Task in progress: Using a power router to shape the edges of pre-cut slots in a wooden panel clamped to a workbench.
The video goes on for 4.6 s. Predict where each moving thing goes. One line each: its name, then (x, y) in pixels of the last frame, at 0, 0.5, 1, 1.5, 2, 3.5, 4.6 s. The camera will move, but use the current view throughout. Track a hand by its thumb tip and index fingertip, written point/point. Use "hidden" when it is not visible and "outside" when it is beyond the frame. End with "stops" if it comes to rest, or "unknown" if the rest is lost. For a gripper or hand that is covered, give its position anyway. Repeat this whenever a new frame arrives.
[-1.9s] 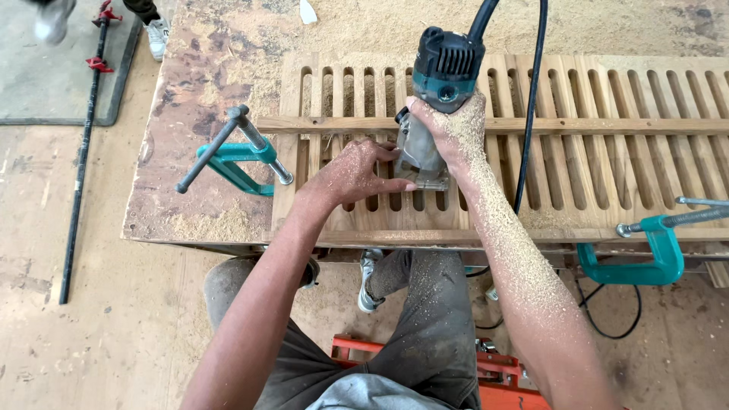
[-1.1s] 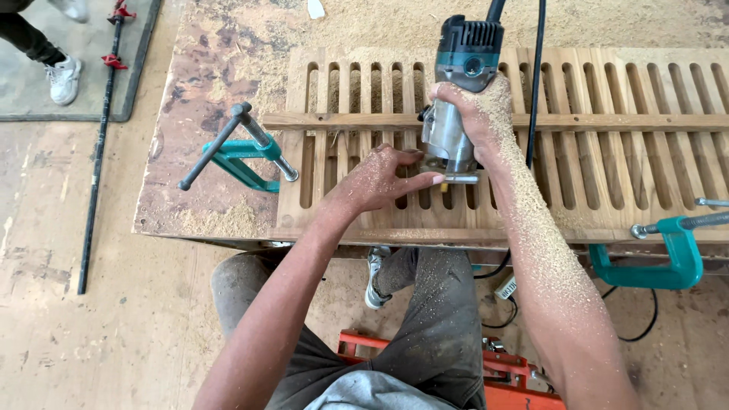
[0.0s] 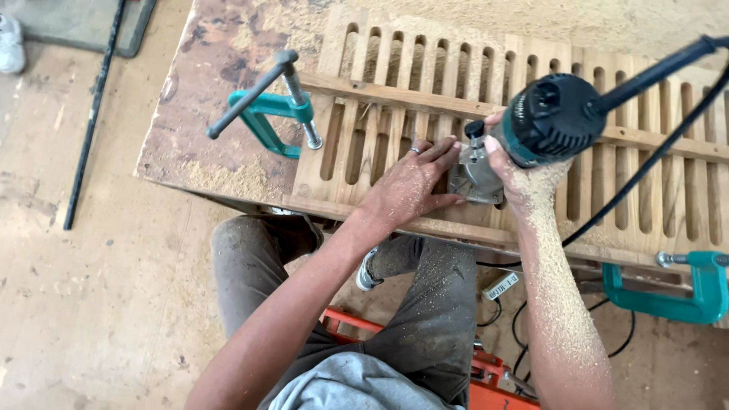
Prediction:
teal and black trim router: (524, 138) (532, 123) (531, 112) (533, 108) (531, 109) (517, 158) (517, 145)
left hand: (460, 203)/(459, 149) (463, 187)/(457, 134) (462, 173)/(459, 129) (455, 164)/(458, 125) (459, 170)/(462, 127) (461, 259)/(464, 154) (483, 260)/(498, 215)
right hand: (472, 132)/(500, 114) (494, 122)/(534, 85) (495, 113)/(533, 74) (502, 107)/(550, 71) (489, 111)/(503, 98) (467, 163)/(492, 139) (458, 158)/(494, 128)

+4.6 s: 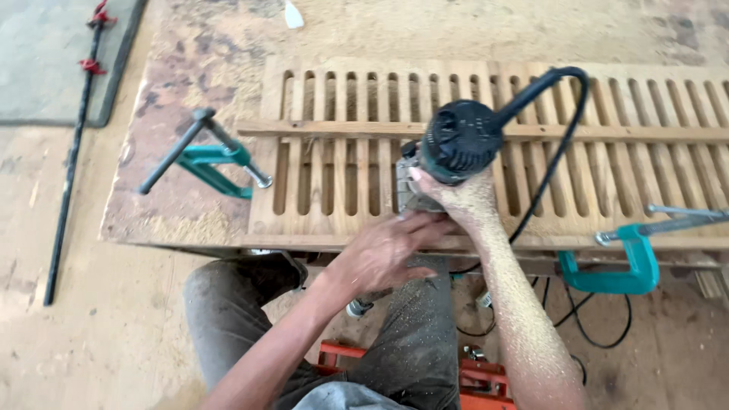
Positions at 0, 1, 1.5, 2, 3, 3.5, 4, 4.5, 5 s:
teal and black trim router: (447, 156) (454, 178) (453, 182) (449, 179) (442, 138) (442, 127) (443, 122) (437, 123) (441, 148)
left hand: (432, 267)/(438, 222) (419, 257)/(400, 185) (418, 253)/(396, 188) (414, 253)/(391, 181) (423, 253)/(387, 165) (425, 256)/(392, 167) (425, 255)/(391, 166) (429, 230)/(390, 166) (364, 167)/(381, 137)
right hand: (396, 176)/(425, 144) (408, 186)/(423, 167) (406, 193)/(417, 167) (406, 195)/(422, 160) (402, 154)/(416, 126) (409, 140)/(434, 92) (413, 134)/(437, 93) (404, 138)/(416, 115) (404, 160)/(419, 132)

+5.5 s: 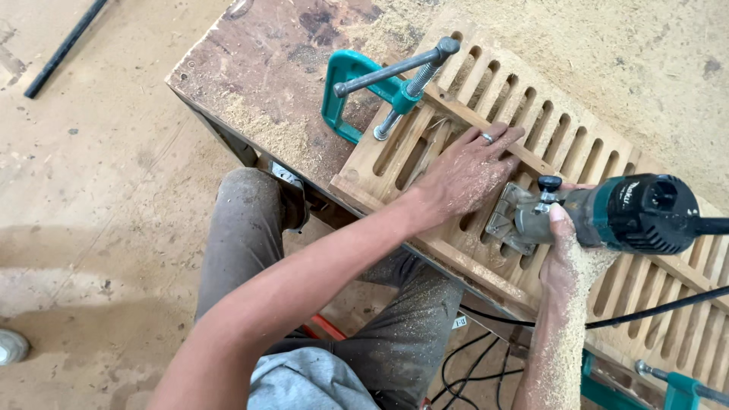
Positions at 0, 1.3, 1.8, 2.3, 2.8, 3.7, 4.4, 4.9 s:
teal and black trim router: (592, 216) (602, 195) (604, 197) (604, 216) (593, 234) (575, 253) (597, 203) (596, 190)
left hand: (477, 196)/(503, 169) (500, 219)/(522, 171) (505, 227)/(516, 192) (512, 304)/(516, 269) (492, 303)/(519, 205) (489, 294)/(504, 217) (498, 228)/(515, 190) (500, 221)/(516, 182)
right hand: (557, 206)/(602, 185) (566, 185)/(609, 172) (574, 177)/(610, 169) (564, 197)/(596, 192) (560, 211)/(587, 207) (541, 233)/(585, 225) (567, 181)/(597, 173) (565, 173)/(601, 166)

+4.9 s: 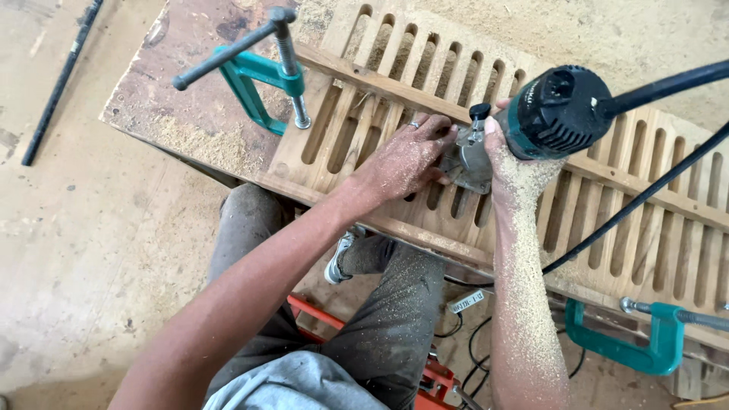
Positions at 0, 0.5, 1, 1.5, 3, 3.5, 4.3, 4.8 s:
teal and black trim router: (524, 129) (526, 136) (521, 176) (531, 152) (541, 132) (547, 140) (553, 174) (554, 166)
left hand: (446, 183)/(454, 140) (450, 183)/(463, 142) (443, 215)/(458, 164) (448, 214)/(458, 159) (492, 202)/(466, 186) (490, 217)/(478, 180) (465, 225)/(475, 166) (472, 212)/(477, 157)
right hand: (484, 118)/(513, 102) (496, 125)/(544, 106) (483, 171)/(518, 155) (496, 137)/(527, 124) (535, 104)/(536, 103) (533, 124)/(536, 124) (520, 168)/(560, 144) (521, 154)/(536, 150)

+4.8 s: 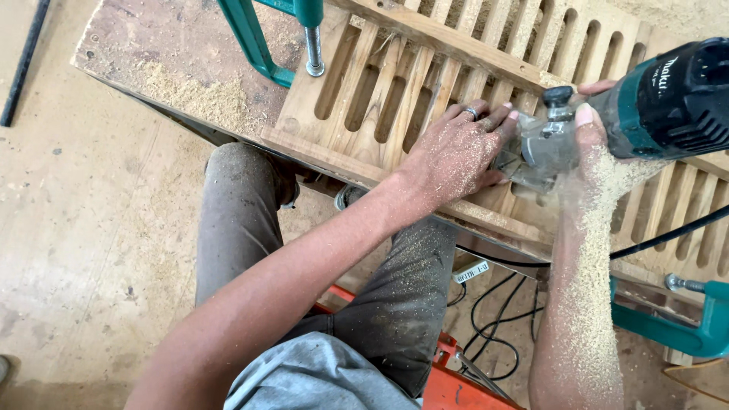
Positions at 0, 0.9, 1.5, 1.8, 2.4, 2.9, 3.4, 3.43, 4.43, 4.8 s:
teal and black trim router: (615, 123) (621, 101) (621, 94) (622, 95) (622, 99) (625, 116) (615, 143) (613, 142) (581, 174) (608, 135)
left hand: (503, 178)/(516, 114) (499, 149)/(515, 104) (487, 140)/(518, 101) (487, 144)/(519, 97) (500, 139)/(525, 104) (519, 193)/(519, 117) (495, 252)/(523, 144) (496, 251)/(526, 140) (478, 238)/(512, 155) (524, 252)/(552, 229)
right hand: (580, 107)/(600, 102) (587, 91)/(607, 78) (587, 90)/(608, 63) (594, 79)/(618, 65) (587, 92)/(618, 73) (583, 108)/(631, 84) (561, 134)/(599, 114) (555, 134)/(593, 113) (517, 156)/(546, 130) (536, 126)/(591, 98)

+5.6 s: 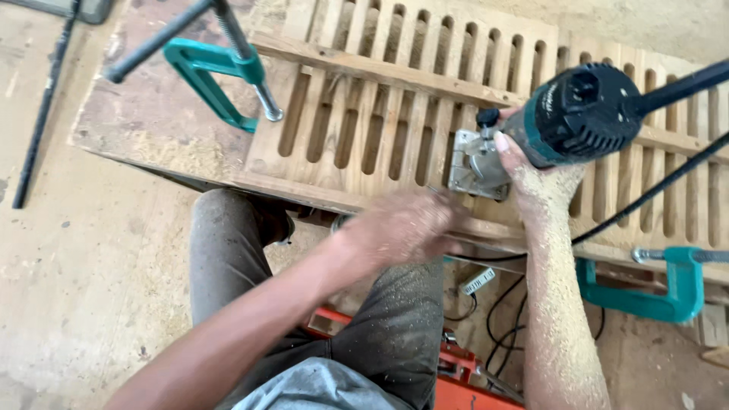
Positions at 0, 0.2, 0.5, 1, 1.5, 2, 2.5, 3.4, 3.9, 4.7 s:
teal and black trim router: (541, 133) (541, 135) (541, 134) (540, 154) (543, 164) (542, 167) (537, 165) (540, 156) (537, 132) (538, 106)
left hand: (462, 253)/(488, 225) (446, 223)/(431, 210) (481, 242)/(483, 215) (454, 250)/(462, 139) (456, 242)/(463, 147) (455, 237)/(462, 148) (453, 237)/(454, 155) (454, 241)/(452, 140) (459, 242)/(451, 132) (463, 244)/(454, 132)
right hand: (480, 128)/(507, 108) (481, 130)/(510, 113) (500, 133)/(528, 109) (495, 153)/(522, 129) (498, 166)/(539, 130) (498, 168)/(531, 140) (492, 172)/(530, 135) (468, 168)/(513, 133) (471, 144)/(501, 115) (479, 116)/(509, 94)

